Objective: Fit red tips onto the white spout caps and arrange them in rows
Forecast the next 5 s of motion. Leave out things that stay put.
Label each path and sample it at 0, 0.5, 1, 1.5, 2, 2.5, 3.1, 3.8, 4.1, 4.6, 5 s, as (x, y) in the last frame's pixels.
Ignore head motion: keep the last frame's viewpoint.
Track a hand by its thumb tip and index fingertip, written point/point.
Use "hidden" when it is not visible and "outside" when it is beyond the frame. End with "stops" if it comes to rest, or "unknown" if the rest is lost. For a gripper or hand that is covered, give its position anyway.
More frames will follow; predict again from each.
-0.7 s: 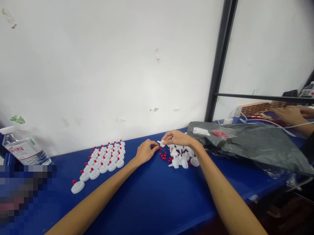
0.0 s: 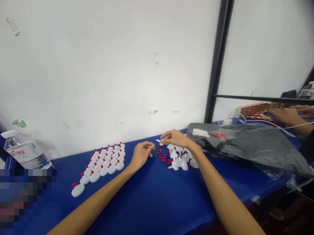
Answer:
white spout cap: (161, 142) (142, 154) (138, 161) (135, 172) (122, 183) (91, 186) stops
small red tip: (154, 147) (132, 155) (133, 159) (127, 168) (121, 177) hidden hidden (86, 182) stops
white spout cap: (174, 165) (174, 165) (174, 165) (174, 165) (174, 165) (174, 165) (174, 165) (177, 166) (170, 166) (141, 177) (142, 178)
left hand: (154, 145)/(155, 146) (133, 156)/(134, 154) (133, 158)/(137, 157) (138, 166)/(142, 168) (119, 178)/(124, 181) (87, 180)/(92, 183) (123, 175)/(125, 173) (158, 156)/(159, 155) (153, 162)/(154, 162) (133, 181)/(136, 177) (134, 181)/(138, 180)
right hand: (160, 142)/(160, 140) (142, 158)/(140, 153) (136, 164)/(136, 158) (137, 171)/(133, 158) (142, 154)/(138, 148) (145, 148)/(142, 144) (156, 140)/(156, 143) (179, 172)/(173, 165) (170, 171)/(167, 164) (142, 183)/(140, 175) (141, 184)/(141, 176)

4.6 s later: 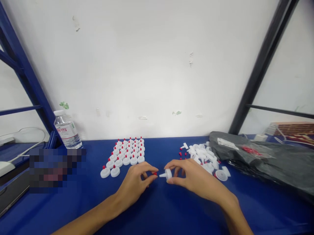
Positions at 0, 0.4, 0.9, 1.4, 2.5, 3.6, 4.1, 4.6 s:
white spout cap: (167, 174) (167, 176) (165, 178) (161, 185) (128, 170) stops
small red tip: (155, 174) (157, 176) (158, 178) (160, 177) hidden (126, 164) stops
white spout cap: hidden hidden hidden hidden hidden (203, 170) (178, 165) (173, 168)
small red tip: hidden hidden hidden hidden hidden hidden (160, 162) (166, 168)
left hand: (157, 176)/(159, 174) (161, 177)/(163, 177) (160, 180)/(164, 179) (162, 179)/(163, 181) (129, 163)/(132, 158) (179, 161)/(181, 161) (162, 160)/(161, 161) (168, 167)/(170, 167)
right hand: (169, 181)/(165, 172) (168, 181)/(165, 173) (165, 184)/(163, 177) (162, 193)/(161, 182) (192, 154)/(189, 156) (205, 173)/(204, 169) (179, 169)/(178, 164) (173, 171)/(172, 166)

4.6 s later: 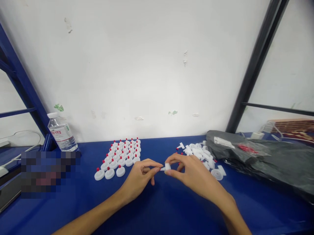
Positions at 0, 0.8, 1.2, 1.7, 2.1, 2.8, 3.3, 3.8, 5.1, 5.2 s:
white spout cap: (167, 168) (166, 179) (166, 182) (161, 173) (153, 173) (132, 168) stops
small red tip: (160, 169) (163, 174) (161, 173) (157, 171) hidden hidden hidden (130, 163) stops
white spout cap: hidden hidden hidden hidden hidden hidden (192, 160) (193, 162) (169, 165) (169, 164)
small red tip: hidden hidden hidden hidden hidden hidden hidden (177, 158) (162, 164) (161, 163)
left hand: (162, 168)/(164, 168) (164, 175)/(167, 176) (162, 178)/(167, 181) (156, 170)/(159, 173) (152, 168)/(158, 170) (130, 163)/(135, 168) (149, 165)/(151, 167) (175, 160)/(179, 157) (163, 162)/(163, 164) (163, 162)/(163, 164)
right hand: (167, 172)/(166, 167) (168, 182)/(168, 178) (171, 174)/(169, 170) (173, 171)/(169, 168) (173, 171)/(169, 167) (178, 165)/(175, 164) (194, 159)/(192, 157) (194, 163)/(192, 160) (168, 171)/(165, 161) (168, 171)/(165, 161)

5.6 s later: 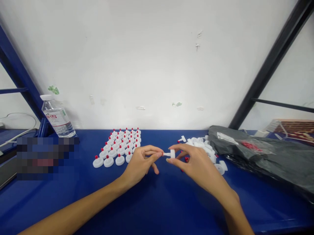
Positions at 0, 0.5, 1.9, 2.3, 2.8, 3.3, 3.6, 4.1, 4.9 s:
white spout cap: (172, 154) (169, 161) hidden (137, 157) stops
small red tip: (163, 153) (166, 156) hidden (137, 153) stops
white spout cap: hidden hidden (201, 163) (200, 162) (191, 159) (183, 163) (172, 172) (169, 175) (160, 184)
small red tip: hidden hidden (183, 169) (183, 169) (172, 167) (160, 166) (162, 168) (164, 172) (119, 169)
left hand: (164, 153)/(164, 154) (165, 157)/(167, 157) (143, 151)/(144, 149) (169, 171)/(175, 165) (183, 171)/(187, 173) (164, 163)/(163, 162) (164, 167)/(165, 164) (168, 172)/(168, 168) (162, 177)/(165, 181)
right hand: (168, 159)/(168, 150) (165, 167)/(165, 160) (197, 151)/(198, 151) (203, 159)/(204, 162) (193, 154)/(194, 157) (179, 159)/(174, 159) (166, 171)/(165, 163) (164, 180)/(163, 168) (175, 182)/(172, 147)

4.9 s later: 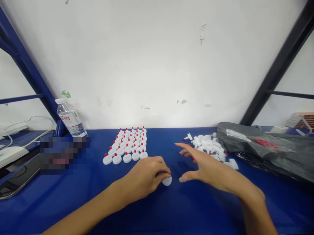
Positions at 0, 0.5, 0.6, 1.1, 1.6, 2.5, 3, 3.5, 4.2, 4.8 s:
white spout cap: (167, 180) (103, 170) (103, 168) stops
small red tip: (127, 166) (102, 164) (103, 162) (100, 162) stops
white spout cap: hidden hidden hidden (215, 158) (215, 159) (203, 173) (188, 172) (179, 170) (180, 172) (181, 177)
small red tip: hidden hidden hidden hidden (194, 157) hidden hidden (174, 157) (179, 165) (158, 166)
left hand: (168, 174)/(172, 178) (104, 164)/(105, 168) (104, 163)/(105, 165) (170, 189)/(169, 185) (195, 161)/(192, 157) (183, 163)/(184, 164) (168, 163)/(169, 163) (174, 156)/(175, 155) (179, 165)/(181, 167) (179, 175)/(186, 178)
right hand: (181, 179)/(177, 144) (195, 161)/(190, 140) (201, 157)/(196, 141) (228, 154)/(226, 152) (216, 153)/(215, 156) (202, 171)/(202, 170) (191, 184)/(189, 170) (181, 177)/(179, 169) (180, 180)/(182, 173) (182, 187)/(183, 176)

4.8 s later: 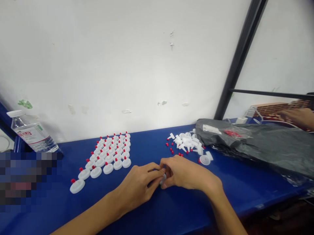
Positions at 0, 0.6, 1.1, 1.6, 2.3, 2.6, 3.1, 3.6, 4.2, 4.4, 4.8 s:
white spout cap: (163, 180) (119, 184) (94, 182) stops
small red tip: (139, 173) (120, 178) (91, 177) stops
white spout cap: (205, 160) (205, 160) (205, 160) (206, 159) (203, 157) (189, 163) (161, 169) (158, 173) (154, 172) (153, 176) (152, 177)
small red tip: hidden hidden hidden hidden (172, 150) (165, 155) (150, 165) (153, 170) (153, 167) (154, 170) (153, 171)
left hand: (161, 178)/(168, 179) (119, 179)/(122, 181) (94, 177)/(98, 176) (166, 185)/(173, 180) (172, 159)/(173, 160) (157, 171)/(160, 172) (146, 168)/(154, 166) (154, 169)/(155, 169) (152, 168)/(156, 168) (152, 171)/(161, 170) (152, 172)/(159, 172)
right hand: (165, 189)/(165, 178) (162, 177)/(160, 173) (163, 173)/(161, 170) (207, 157)/(205, 151) (202, 154)/(200, 155) (187, 160)/(186, 160) (165, 172)/(162, 170) (162, 175)/(159, 175) (161, 183)/(156, 174) (161, 180)/(161, 174) (163, 174)/(166, 174)

